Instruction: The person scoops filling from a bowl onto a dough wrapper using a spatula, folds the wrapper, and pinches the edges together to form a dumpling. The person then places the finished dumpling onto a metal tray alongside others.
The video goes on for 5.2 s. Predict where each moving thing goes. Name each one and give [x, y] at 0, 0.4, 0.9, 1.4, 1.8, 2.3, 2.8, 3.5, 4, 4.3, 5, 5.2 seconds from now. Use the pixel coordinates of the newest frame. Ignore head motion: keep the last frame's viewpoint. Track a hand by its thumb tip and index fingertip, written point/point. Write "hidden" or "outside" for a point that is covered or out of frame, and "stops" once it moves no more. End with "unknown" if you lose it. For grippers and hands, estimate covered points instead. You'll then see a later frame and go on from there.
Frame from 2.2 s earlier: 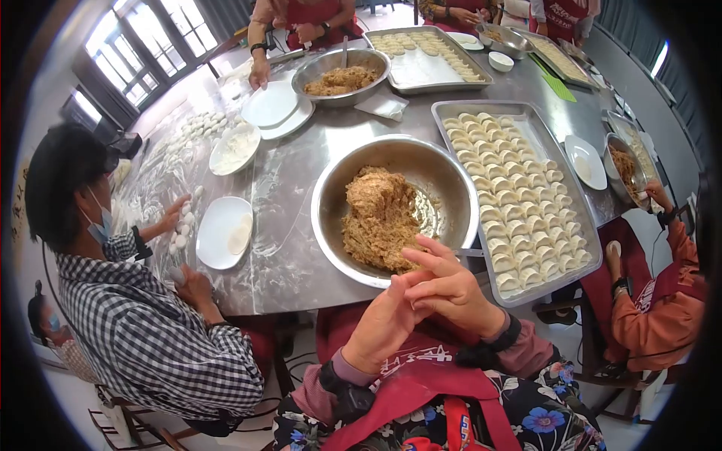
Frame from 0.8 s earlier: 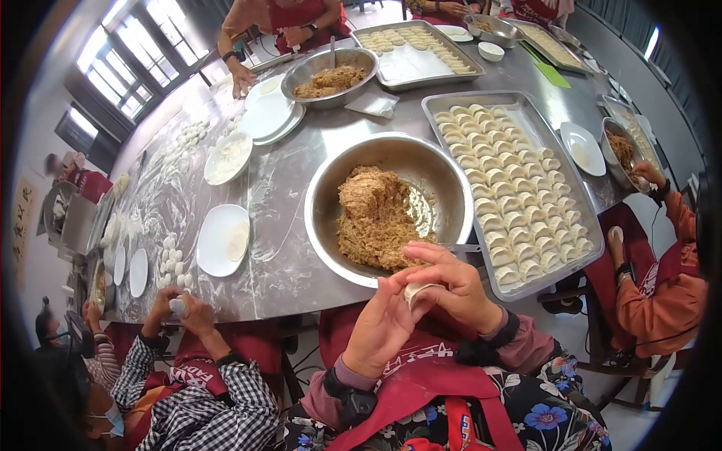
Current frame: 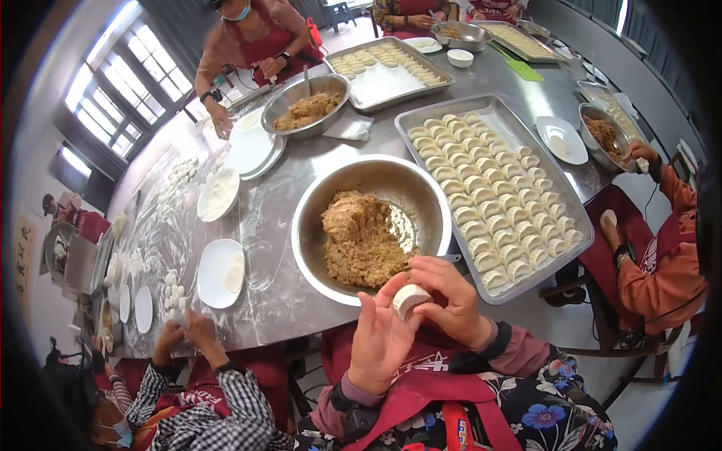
crescent-shaped white dumpling: [411, 300] [435, 294] [535, 139] [513, 141] [515, 150] [517, 150] hidden hidden hidden hidden hidden hidden
round dough wrapper / dumpling: [233, 276] [233, 276] [233, 276] [233, 276] [233, 276] [233, 276] [233, 276] [231, 278] [259, 289] [229, 273] [273, 305] [278, 305]
flat metal spatula: [448, 258] [448, 258] [448, 258] [448, 258] [448, 258] [448, 258] [448, 258] [448, 258] [448, 258] [448, 258] [415, 262] [403, 253]
left hand: [359, 292]/[405, 274] [377, 283]/[421, 261] [309, 297]/[337, 274] [314, 275]/[334, 255] [314, 273]/[330, 256] [272, 282]/[288, 261] [227, 293]/[215, 290] [221, 283]/[225, 284] [228, 304]/[244, 282] [204, 308]/[226, 277] [265, 308]/[263, 294] [270, 309]/[269, 295]
right hand: [415, 305]/[412, 279] [448, 293]/[439, 272] [534, 136]/[531, 136] [515, 138]/[511, 134] [514, 142]/[509, 137] [523, 140]/[517, 136] [515, 224]/[509, 220] [494, 283]/[487, 277] [462, 300]/[455, 295] [465, 291]/[460, 287] [430, 267]/[422, 258] [411, 255]/[410, 250]

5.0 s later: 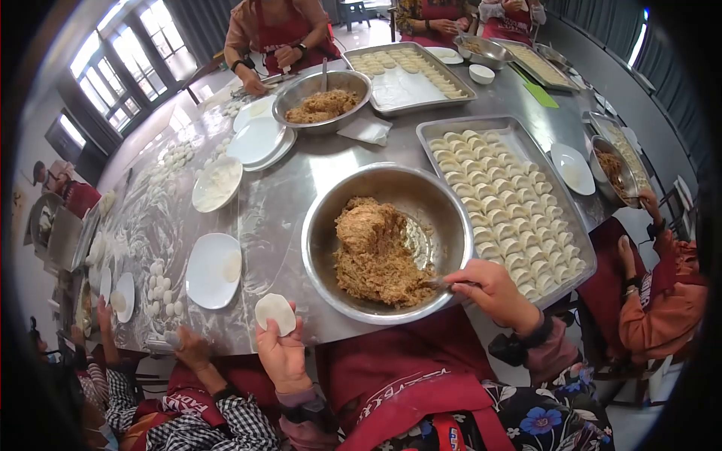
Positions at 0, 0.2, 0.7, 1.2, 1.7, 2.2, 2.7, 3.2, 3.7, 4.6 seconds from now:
round dough wrapper / dumpling: [275, 315] [282, 316] [270, 290] [288, 293] [280, 288] [307, 295] [307, 305] [315, 317] [320, 318] [341, 315]
flat metal spatula: [440, 283] [429, 272] [425, 217] [423, 173] [412, 207] [440, 257] [445, 262] [445, 263] [450, 272] [441, 278]
left hand: [267, 318]/[265, 302] [274, 320]/[272, 303] [253, 299]/[262, 278] [270, 299]/[282, 281] [259, 295]/[272, 275] [287, 300]/[300, 282] [287, 312]/[298, 292] [295, 323]/[305, 302] [300, 324]/[311, 303] [312, 320]/[332, 298]
right hand: [456, 290]/[449, 279] [440, 276]/[437, 271] [415, 201]/[417, 200] [409, 144]/[414, 149] [415, 181]/[413, 186] [462, 253]/[457, 250] [465, 251]/[462, 250] [471, 261]/[465, 258] [473, 265]/[467, 262] [478, 271]/[465, 270]

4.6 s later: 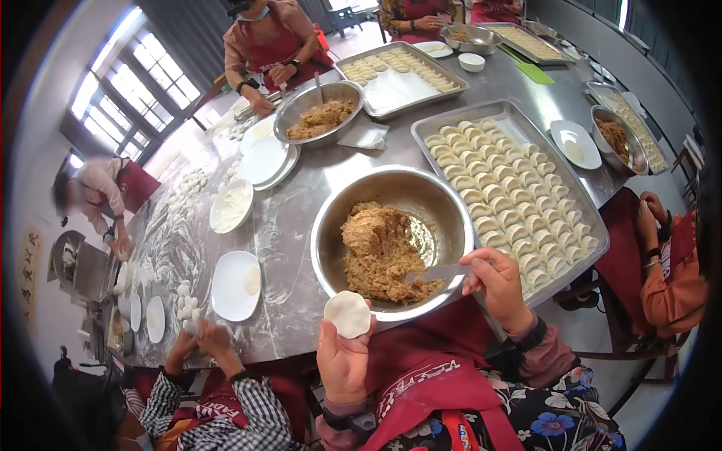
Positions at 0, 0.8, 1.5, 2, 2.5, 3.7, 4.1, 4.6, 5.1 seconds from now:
round dough wrapper / dumpling: [347, 315] [371, 299] [327, 307] [330, 314] [341, 314] [346, 312] [357, 314] [358, 315] [369, 319]
flat metal spatula: [440, 272] [413, 313] [432, 269] [424, 275] [427, 276] [385, 318] [400, 301] [405, 297] [404, 305]
left hand: [320, 321]/[338, 300] [325, 307]/[365, 280] [290, 319]/[320, 294] [295, 324]/[321, 300] [308, 322]/[334, 299] [303, 325]/[340, 295] [313, 325]/[349, 294] [315, 325]/[349, 297] [330, 320]/[363, 297]
right hand: [474, 262]/[461, 262] [452, 336]/[438, 329] [477, 267]/[466, 262] [452, 282]/[445, 275] [453, 275]/[445, 271] [434, 341]/[422, 337] [452, 278]/[438, 278] [460, 272]/[447, 271] [453, 280]/[442, 279]

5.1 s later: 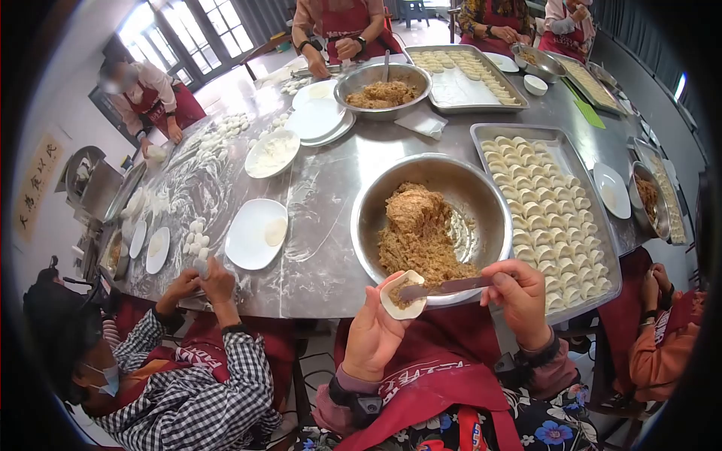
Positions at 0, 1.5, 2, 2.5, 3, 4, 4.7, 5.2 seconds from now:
round dough wrapper / dumpling: [404, 294] [424, 297] [434, 304] [434, 304] [433, 303] [431, 310] [434, 313] [435, 306]
flat metal spatula: [444, 288] [487, 273] stops
left hand: [366, 285]/[402, 271] [389, 286]/[422, 274] [406, 297]/[434, 284] [436, 316]/[434, 288] [433, 319]/[425, 282] [439, 319]/[438, 294] [438, 321]/[443, 299] [435, 315]/[433, 286]
right hand: [497, 273]/[487, 270] [498, 293]/[507, 264] [451, 319]/[452, 318] [448, 307]/[455, 300] [452, 310]/[452, 296] [452, 314]/[456, 302] stops

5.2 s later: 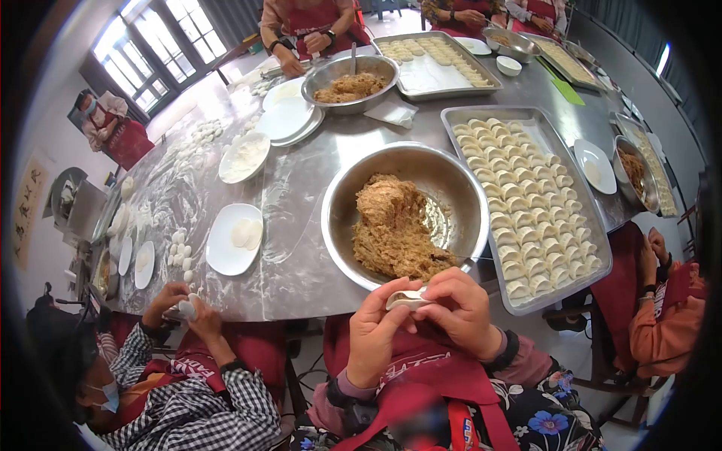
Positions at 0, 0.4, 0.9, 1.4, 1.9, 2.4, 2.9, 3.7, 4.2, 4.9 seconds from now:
left hand: [409, 309]/[405, 279] [420, 314]/[417, 287] [406, 307]/[401, 276] [408, 308]/[401, 280] [409, 309]/[408, 280] [402, 305]/[398, 279] [410, 309]/[407, 282] [411, 309]/[408, 281] [409, 310]/[408, 282] [413, 311]/[399, 273]
right hand: [424, 307]/[430, 298] [422, 303]/[430, 295] [417, 298]/[423, 292] [422, 303]/[424, 295] [414, 307]/[420, 299] [414, 304]/[416, 297] [415, 302]/[417, 291] [416, 301]/[417, 293] [415, 303]/[416, 296] [413, 312]/[411, 287]

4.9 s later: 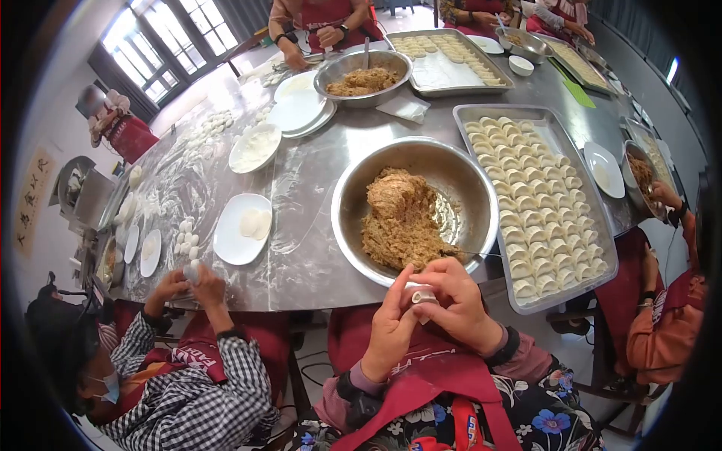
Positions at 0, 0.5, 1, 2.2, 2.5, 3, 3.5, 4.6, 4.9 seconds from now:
round dough wrapper / dumpling: [422, 299] [428, 314] [429, 314] [429, 300] [434, 296] [443, 299] [438, 301] [430, 316] [437, 311]
left hand: [421, 305]/[408, 267] [428, 311]/[415, 270] [426, 310]/[422, 279] [432, 307]/[423, 283] [427, 308]/[423, 280] [402, 293]/[434, 281] [395, 289]/[437, 278] [411, 285]/[456, 290] [412, 283]/[457, 284]
right hand: [421, 305]/[419, 281] [423, 310]/[423, 304] [426, 310]/[418, 296] [432, 300]/[425, 287] [434, 298]/[427, 279] [444, 298]/[442, 269] [442, 298]/[434, 281] [438, 320]/[433, 313] [442, 314]/[433, 305]

